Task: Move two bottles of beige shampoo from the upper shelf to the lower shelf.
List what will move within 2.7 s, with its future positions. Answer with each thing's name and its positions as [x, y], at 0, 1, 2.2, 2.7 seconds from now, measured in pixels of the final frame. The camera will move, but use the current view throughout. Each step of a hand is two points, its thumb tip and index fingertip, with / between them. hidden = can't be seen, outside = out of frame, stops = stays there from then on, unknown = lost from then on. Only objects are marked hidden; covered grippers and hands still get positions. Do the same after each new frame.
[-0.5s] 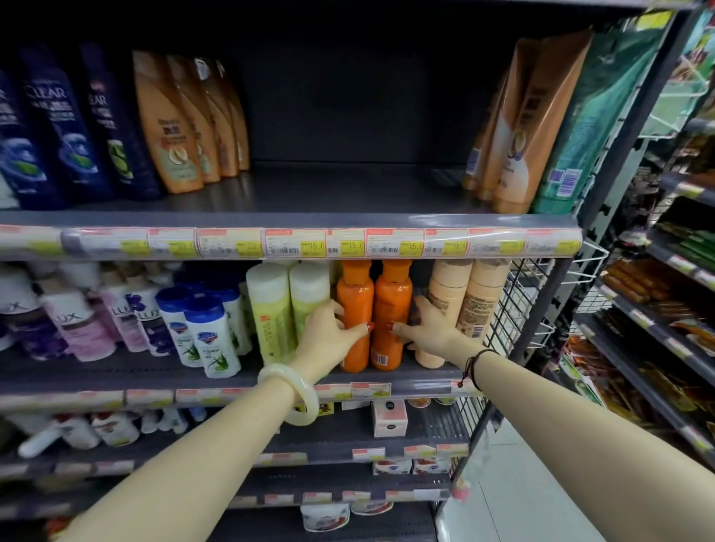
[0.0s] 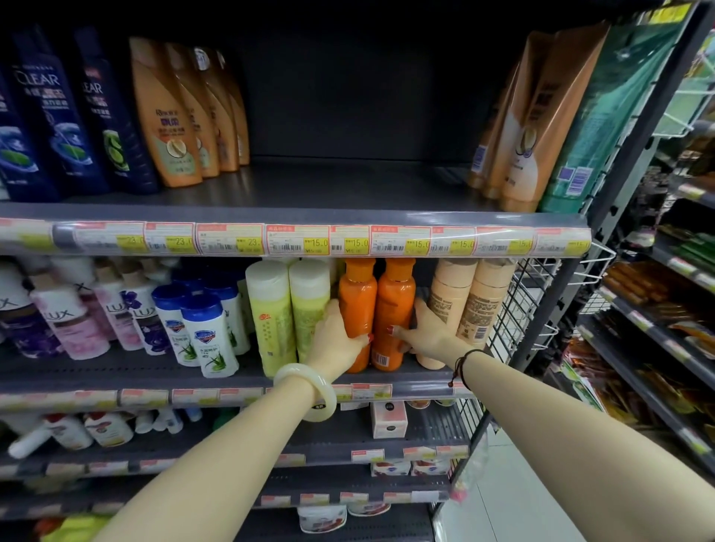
left hand: [372, 334]/[345, 301] [359, 349]/[346, 310] [279, 336]/[269, 316] [283, 335]/[274, 317]
right hand: [389, 329]/[402, 302] [400, 339]/[417, 341] [309, 341]/[326, 313] [310, 342]/[324, 326]

